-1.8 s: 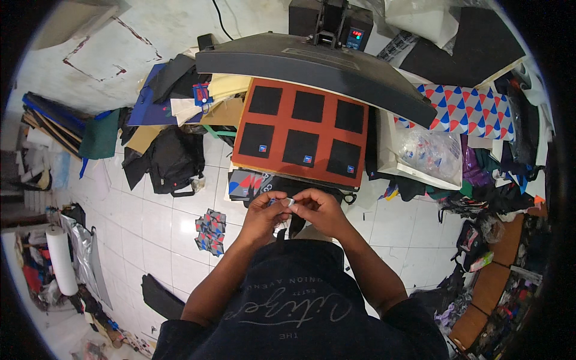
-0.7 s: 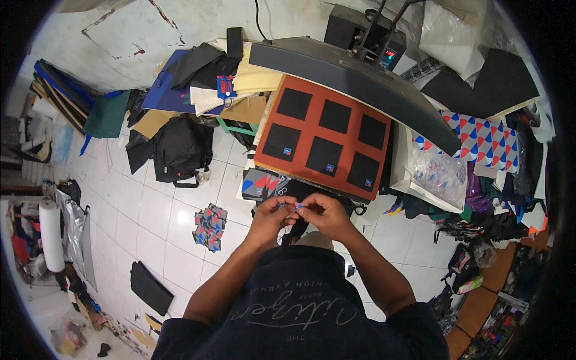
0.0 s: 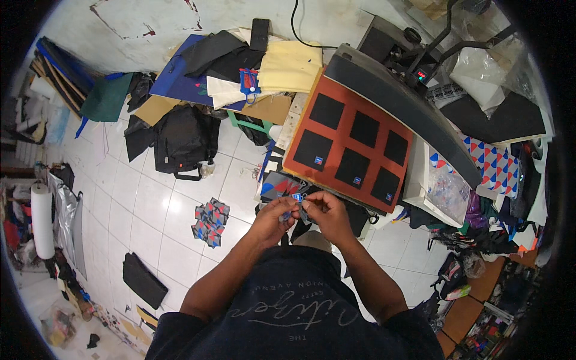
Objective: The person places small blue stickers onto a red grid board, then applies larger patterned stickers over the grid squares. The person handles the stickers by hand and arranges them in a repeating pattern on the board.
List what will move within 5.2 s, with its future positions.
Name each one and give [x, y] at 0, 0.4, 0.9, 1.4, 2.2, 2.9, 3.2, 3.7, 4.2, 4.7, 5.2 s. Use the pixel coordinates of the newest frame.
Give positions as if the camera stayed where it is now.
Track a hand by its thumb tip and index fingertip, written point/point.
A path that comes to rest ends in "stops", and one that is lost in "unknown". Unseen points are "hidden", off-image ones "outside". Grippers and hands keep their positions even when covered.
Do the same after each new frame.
small blue sticker: [297, 196] [294, 179] [331, 123] stops
small blue sticker: hidden hidden hidden hidden hidden hidden hidden [290, 195] [324, 212] [332, 218] [375, 144]
bunch of small blue stickers: [285, 216] [277, 205] [244, 216] [246, 218] [245, 218] [244, 218] [251, 212] [286, 203] [305, 208] [312, 212] [310, 228]
left hand: [292, 202]/[294, 201] [282, 190]/[285, 192] [247, 203]/[250, 203] [247, 206]/[251, 207] [247, 207]/[251, 207] [247, 208]/[251, 207] [254, 201]/[260, 197] [287, 191]/[293, 184] [316, 207]/[318, 204] [324, 211]/[324, 208] [308, 219]/[307, 214]
right hand: [306, 203]/[307, 201] [303, 179]/[304, 180] [335, 121]/[338, 123] [335, 122]/[339, 124] [335, 123]/[340, 125] [337, 119]/[341, 120] [333, 130]/[335, 131] [312, 190]/[309, 187] [326, 209]/[323, 201] [337, 216]/[336, 214] [376, 145]/[376, 145]

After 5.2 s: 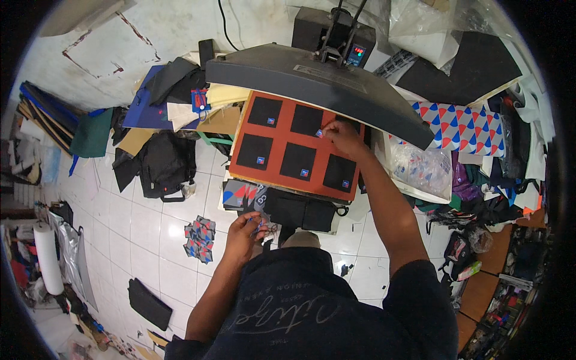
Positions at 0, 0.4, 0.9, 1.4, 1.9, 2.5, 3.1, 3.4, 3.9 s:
small blue sticker: hidden hidden hidden hidden hidden hidden [252, 224] [271, 209] [286, 210]
bunch of small blue stickers: [261, 228] [241, 234] [246, 232] [249, 233] [249, 234] [247, 234] [248, 232] [257, 212] [267, 209]
left hand: [256, 219]/[257, 214] [241, 226]/[241, 222] [245, 225]/[246, 221] [245, 225]/[247, 222] [245, 227]/[247, 224] [245, 226]/[247, 225] [246, 224]/[250, 219] [263, 209]/[265, 205] [277, 209]/[278, 204]
right hand: [321, 134]/[323, 134] [313, 129]/[316, 128] [315, 130]/[319, 132] [315, 129]/[318, 131] [314, 130]/[318, 131] [315, 129]/[319, 130] [297, 156]/[301, 156] [280, 203]/[279, 199] [287, 216]/[290, 211]

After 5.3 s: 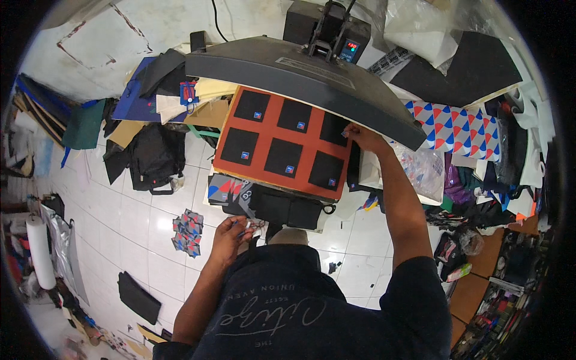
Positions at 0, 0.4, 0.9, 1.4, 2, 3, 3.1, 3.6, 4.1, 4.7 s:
heat press lid with handle: [306, 75] [306, 75] [306, 75] [306, 75] [306, 75] [309, 74] [312, 72] [313, 88] [280, 124] [292, 125]
bunch of small blue stickers: [245, 231] [245, 230] [245, 230] [245, 231] [246, 232] [244, 239] [236, 239] [201, 252] [206, 224] [188, 190]
left hand: [243, 221]/[244, 219] [243, 220]/[245, 218] [244, 221]/[245, 219] [246, 220]/[246, 220] [247, 221]/[248, 220] [244, 229]/[247, 225] [234, 231]/[236, 228] [198, 243]/[200, 238] [204, 214]/[208, 210] [185, 179]/[190, 176]

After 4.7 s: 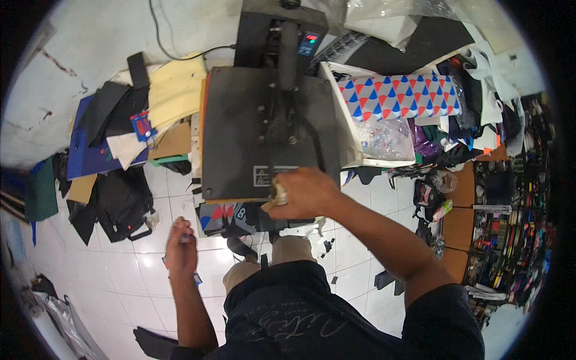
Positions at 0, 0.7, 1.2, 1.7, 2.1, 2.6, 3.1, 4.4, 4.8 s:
heat press lid with handle: [270, 133] [271, 140] [259, 143] [261, 132] [268, 134] [270, 131] [269, 139] [270, 140] [266, 137]
bunch of small blue stickers: [185, 234] [334, 96] [360, 143] [368, 147] [368, 147] [368, 147] hidden hidden hidden
left hand: [180, 224]/[182, 218] [349, 90]/[345, 93] [366, 141]/[363, 138] [374, 146]/[368, 143] [399, 118]/[394, 115] [167, 248]/[168, 247] [240, 290]/[238, 289] [197, 272]/[197, 272] [219, 284]/[221, 285]
right hand: [272, 213]/[286, 192] [245, 218]/[248, 205] [228, 217]/[227, 203] [228, 226]/[225, 207] [241, 205]/[235, 182] [261, 215]/[261, 192] [260, 205]/[275, 184] [272, 192]/[287, 169] [276, 191]/[289, 173]

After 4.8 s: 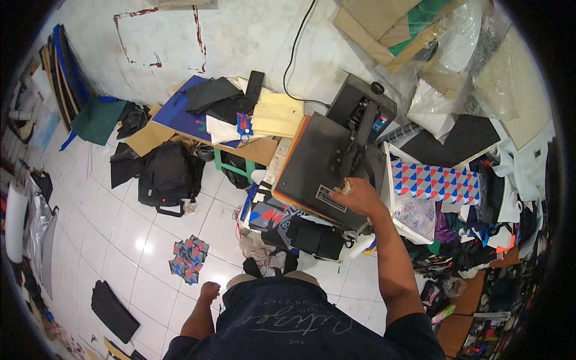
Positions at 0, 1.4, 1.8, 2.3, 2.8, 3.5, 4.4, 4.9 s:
heat press lid with handle: [331, 171] [341, 167] [359, 156] [377, 137] [370, 138] stops
left hand: [220, 284]/[220, 287] [224, 279]/[225, 281] [227, 287]/[227, 289] [217, 286]/[218, 286] [223, 291]/[224, 292] [235, 310]/[235, 310] [227, 292]/[227, 291] [209, 281]/[208, 282]
right hand: [334, 195]/[345, 190] [403, 115]/[409, 119] [428, 58]/[432, 74] [423, 32]/[436, 24] [445, 117]/[445, 102] [363, 173]/[368, 165] [355, 182]/[361, 178] [336, 159]/[341, 151]

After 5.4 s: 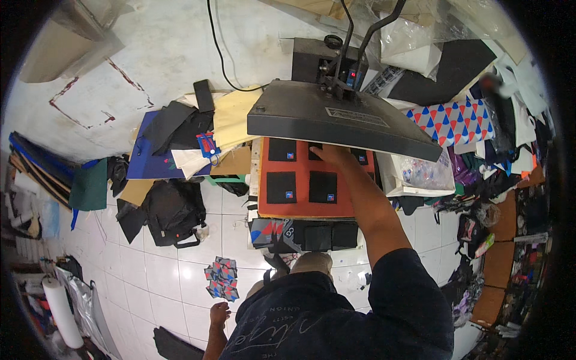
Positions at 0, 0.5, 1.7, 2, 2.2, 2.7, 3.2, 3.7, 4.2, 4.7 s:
left hand: [225, 303]/[227, 303] [211, 282]/[212, 283] [223, 279]/[224, 278] [228, 282]/[229, 284] [243, 291]/[243, 291] [249, 262]/[247, 260] [273, 216]/[270, 200] [321, 217]/[317, 196] [322, 219]/[313, 199] [321, 219]/[313, 199]
right hand: [312, 149]/[319, 131] [314, 152]/[322, 131] [370, 162]/[377, 165] [363, 158]/[369, 162] [364, 158]/[368, 161] [363, 162]/[367, 163] [368, 184]/[372, 176] [365, 185]/[372, 174] [361, 187]/[368, 176] [366, 185]/[370, 179]

